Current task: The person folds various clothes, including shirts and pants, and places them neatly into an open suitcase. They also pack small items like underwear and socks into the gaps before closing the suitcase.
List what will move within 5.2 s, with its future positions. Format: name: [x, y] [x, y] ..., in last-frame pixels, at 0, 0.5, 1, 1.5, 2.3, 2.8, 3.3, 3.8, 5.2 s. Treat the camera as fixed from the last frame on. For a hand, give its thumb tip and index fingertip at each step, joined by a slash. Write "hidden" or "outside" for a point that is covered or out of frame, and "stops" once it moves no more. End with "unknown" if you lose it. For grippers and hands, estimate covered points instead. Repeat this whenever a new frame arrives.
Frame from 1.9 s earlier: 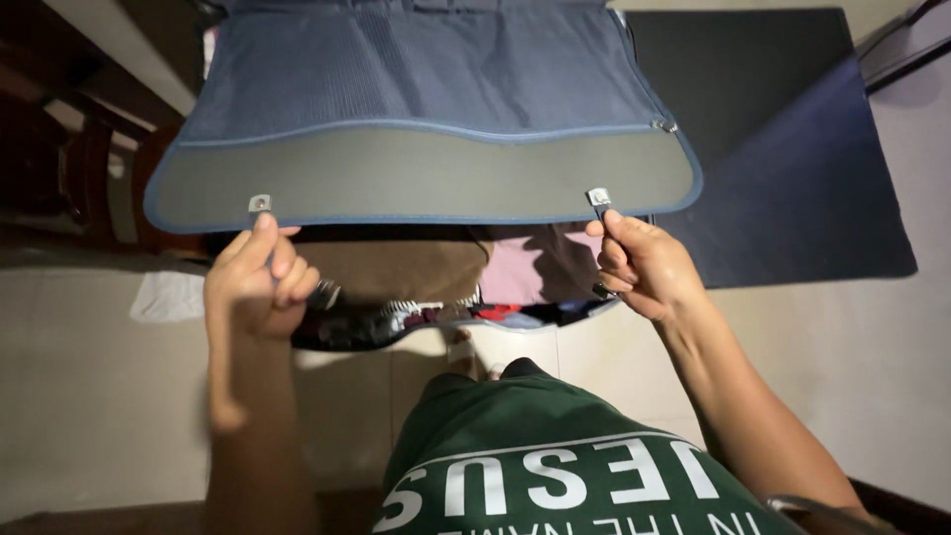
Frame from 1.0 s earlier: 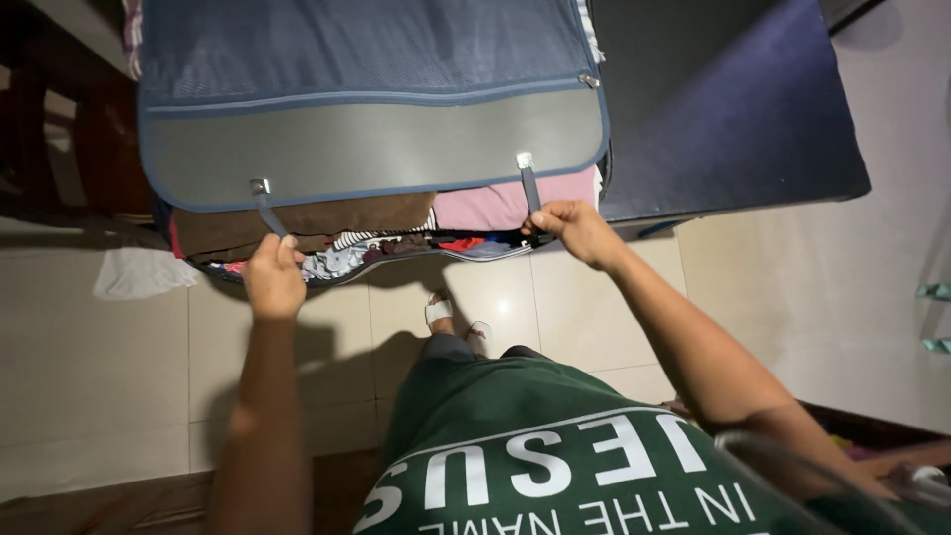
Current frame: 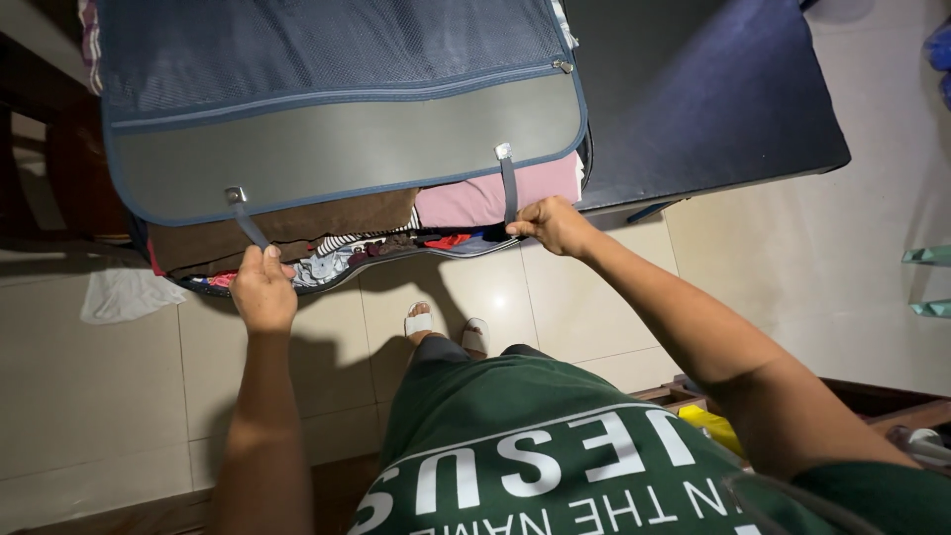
blue-gray mesh divider flap with straps: [342, 71] [353, 65] [353, 71] [357, 58] [359, 64] [347, 83] [341, 82] [360, 83] [316, 125]
left hand: [272, 249]/[278, 259] [281, 246]/[285, 257] [281, 250]/[287, 260] [283, 256]/[290, 268] [284, 263]/[292, 276] [278, 266]/[286, 281] [271, 271]/[283, 277] [285, 267]/[295, 270] [300, 282]/[300, 257]
right hand: [510, 231]/[526, 232] [516, 235]/[527, 235] [519, 234]/[540, 233] [522, 242]/[530, 237] [523, 238]/[534, 243] [517, 244]/[533, 245] [528, 240]/[530, 242] [530, 232]/[538, 228] [323, 276]/[331, 289]

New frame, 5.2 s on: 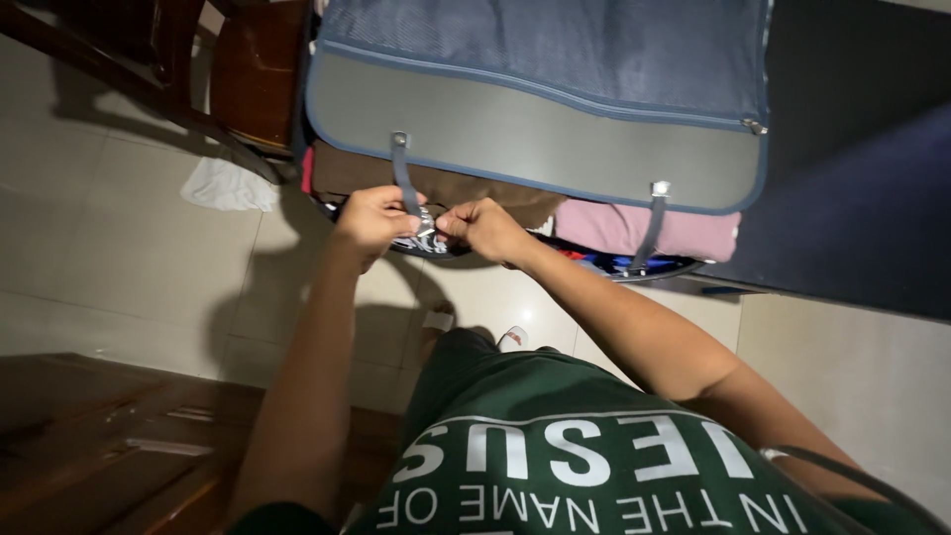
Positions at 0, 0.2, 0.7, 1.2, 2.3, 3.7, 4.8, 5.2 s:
gray hard-shell suitcase: [535, 107] [535, 107] [535, 107] [535, 107] [535, 107] [535, 107] outside outside
blue-gray mesh divider flap with straps: [542, 67] [555, 67] [556, 73] [558, 67] [587, 47] stops
left hand: [417, 221]/[422, 200] [421, 227]/[425, 216] [425, 236]/[420, 236] [423, 236]/[419, 225] [411, 138]/[372, 101] [327, 183]/[313, 185] outside outside
right hand: [440, 222]/[441, 237] [433, 230]/[428, 236] [427, 252]/[439, 249] [440, 250]/[443, 239] [728, 145]/[767, 132] [752, 180]/[751, 186] outside outside

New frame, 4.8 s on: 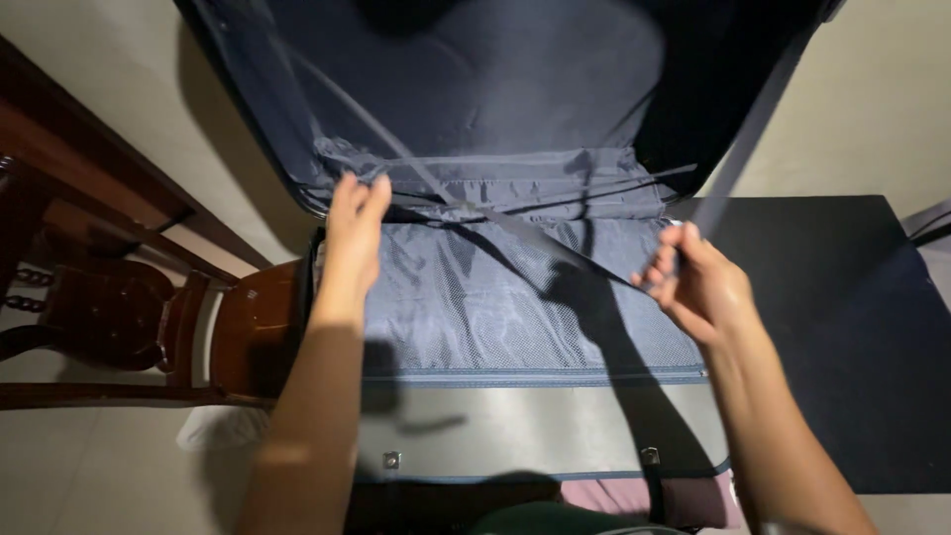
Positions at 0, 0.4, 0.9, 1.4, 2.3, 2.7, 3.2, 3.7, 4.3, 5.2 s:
gray hard-shell suitcase: [505, 245] [520, 218] [517, 252] [502, 271] [491, 297] [471, 297] [470, 294] [469, 288] [498, 270] [482, 279]
left hand: [383, 181]/[353, 172] [323, 112]/[326, 128] [288, 199]/[318, 197] [49, 248]/[157, 160] [171, 408]/[230, 336] [173, 479]/[209, 410] [253, 460]/[276, 403] [295, 440]/[318, 395] [305, 415]/[331, 423] [304, 413]/[321, 385]
right hand: [693, 224]/[668, 238] [738, 223]/[715, 243] outside outside/[870, 64] [822, 237]/[778, 230] [721, 311]/[696, 306] [695, 385]/[693, 376] [683, 344]/[676, 337] [738, 339]/[724, 352] [722, 287]/[698, 302]

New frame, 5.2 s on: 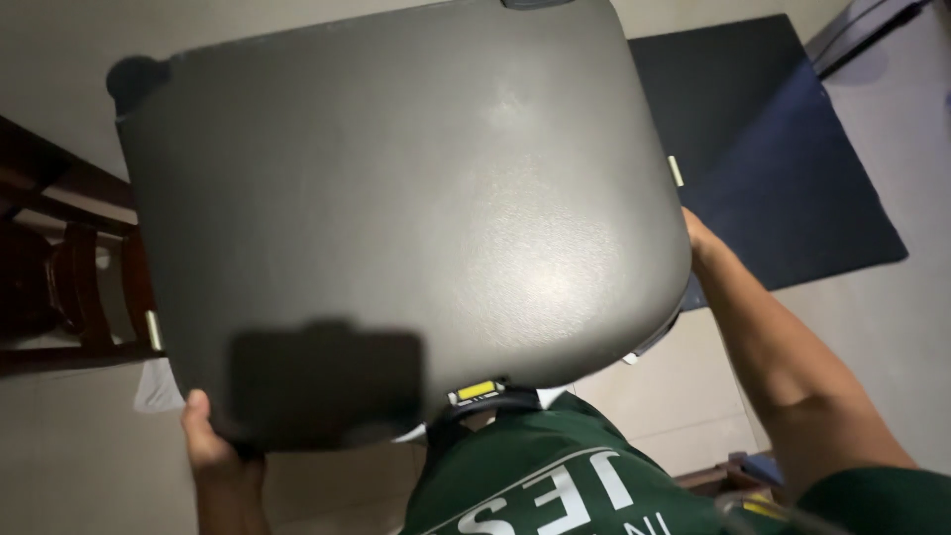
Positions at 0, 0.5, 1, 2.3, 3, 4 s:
gray hard-shell suitcase: [409, 215] [461, 218] [501, 211] [451, 232] [378, 243] [406, 226]
left hand: [199, 396]/[223, 360] [229, 407]/[253, 377] [277, 372]/[284, 342] [268, 356]/[291, 344] [270, 372]/[171, 385] [210, 386]/[226, 370]
right hand: [652, 188]/[632, 207] [693, 198]/[660, 215] [717, 173]/[677, 189] [666, 279]/[631, 299] [631, 275]/[606, 310] [727, 210]/[696, 218]

